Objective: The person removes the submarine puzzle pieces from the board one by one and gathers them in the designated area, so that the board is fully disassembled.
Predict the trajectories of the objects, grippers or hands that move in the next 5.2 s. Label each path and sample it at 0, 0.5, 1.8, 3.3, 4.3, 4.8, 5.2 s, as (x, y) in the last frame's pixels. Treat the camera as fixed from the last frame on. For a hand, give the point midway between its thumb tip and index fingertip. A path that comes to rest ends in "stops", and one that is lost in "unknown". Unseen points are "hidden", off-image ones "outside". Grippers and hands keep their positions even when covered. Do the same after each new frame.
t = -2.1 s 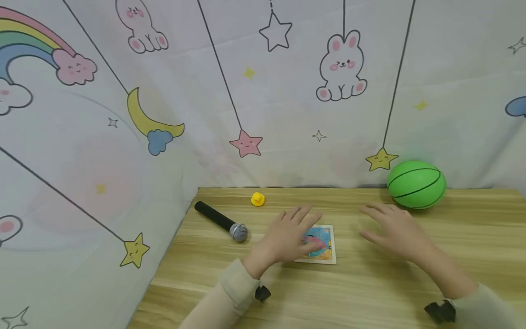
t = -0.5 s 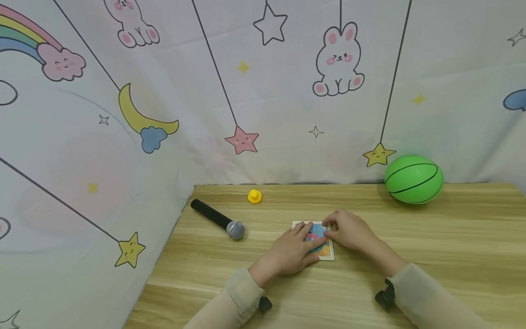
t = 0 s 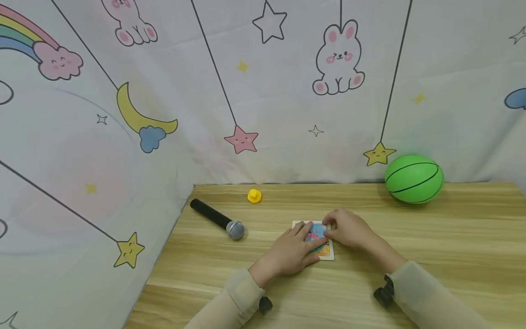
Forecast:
light blue corner puzzle piece: (323, 228) (322, 228) (372, 229) hidden (380, 230) stops
right hand: (318, 228) (318, 227) (367, 223) (357, 221) (314, 227) stops

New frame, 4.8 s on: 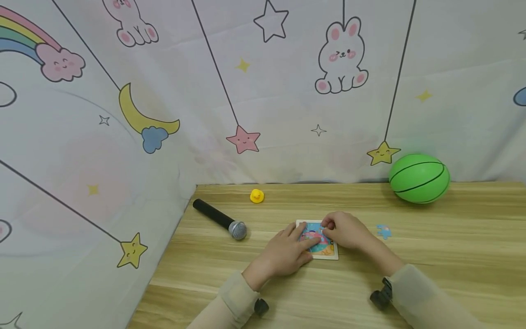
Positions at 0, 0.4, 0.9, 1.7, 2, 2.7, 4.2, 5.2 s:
blue edge puzzle piece: (316, 227) (317, 226) (316, 226) (335, 221) (350, 222) (362, 226) hidden (364, 227)
right hand: (318, 229) (318, 228) (316, 227) (335, 220) (349, 221) (362, 224) (332, 225) (305, 230)

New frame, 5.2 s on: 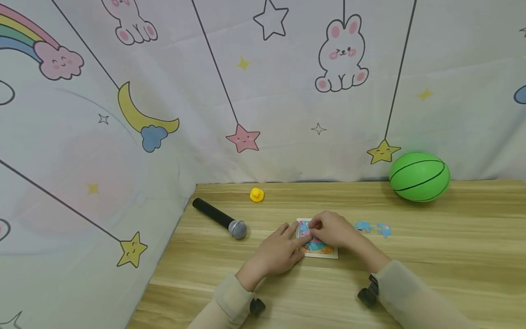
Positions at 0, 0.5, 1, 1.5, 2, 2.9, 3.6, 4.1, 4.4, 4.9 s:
blue and purple corner puzzle piece: (304, 226) (304, 224) (322, 222) (343, 224) stops
pink and blue edge puzzle piece: (327, 237) (327, 237) (327, 237) (327, 237) (327, 237) (327, 237) (327, 237) (327, 237) (327, 236) (338, 234)
right hand: (305, 229) (305, 228) (321, 223) (342, 226) (345, 229) (332, 229) (324, 238) (325, 234) (324, 232) (337, 229)

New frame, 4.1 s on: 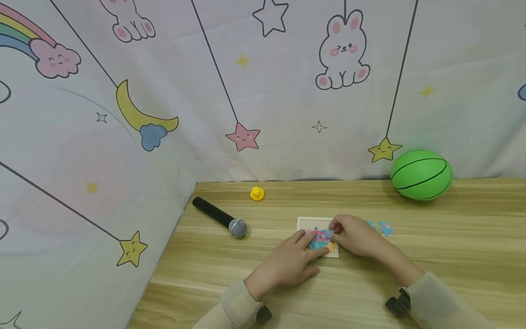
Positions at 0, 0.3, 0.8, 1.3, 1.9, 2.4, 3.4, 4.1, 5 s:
pink and blue edge puzzle piece: (327, 236) (327, 236) (339, 233) (370, 237) (388, 244) (388, 244) hidden (389, 245) (389, 245)
right hand: (325, 233) (325, 231) (338, 228) (367, 232) (385, 239) (379, 237) (323, 228) (311, 233) (311, 227)

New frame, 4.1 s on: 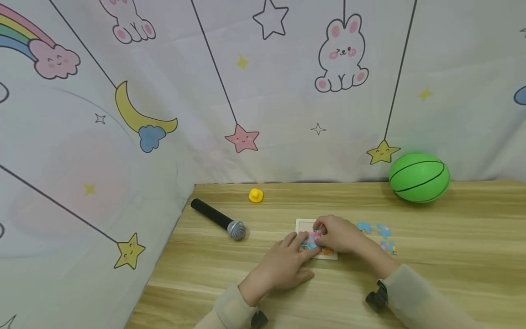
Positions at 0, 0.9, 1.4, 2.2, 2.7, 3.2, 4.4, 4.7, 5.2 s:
pink center puzzle piece: (315, 238) (314, 236) (326, 234) (364, 242) stops
right hand: (310, 235) (310, 228) (322, 225) (357, 233) (359, 232) (348, 231) (305, 237) stops

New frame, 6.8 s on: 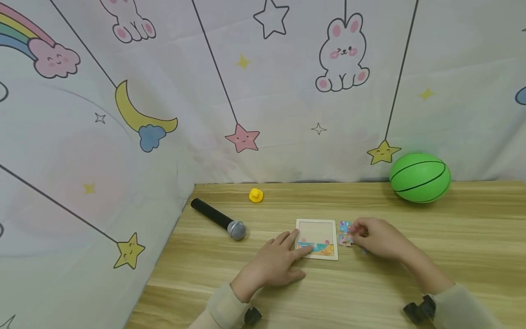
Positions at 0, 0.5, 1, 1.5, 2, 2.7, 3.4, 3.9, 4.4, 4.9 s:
orange corner puzzle piece: (327, 249) (327, 249) (327, 249) (327, 249) (327, 249) (328, 248) (374, 255) (392, 270) stops
right hand: (345, 235) (342, 234) (326, 241) (321, 247) (321, 247) (323, 239) (368, 244) (385, 259) (385, 256) (380, 256)

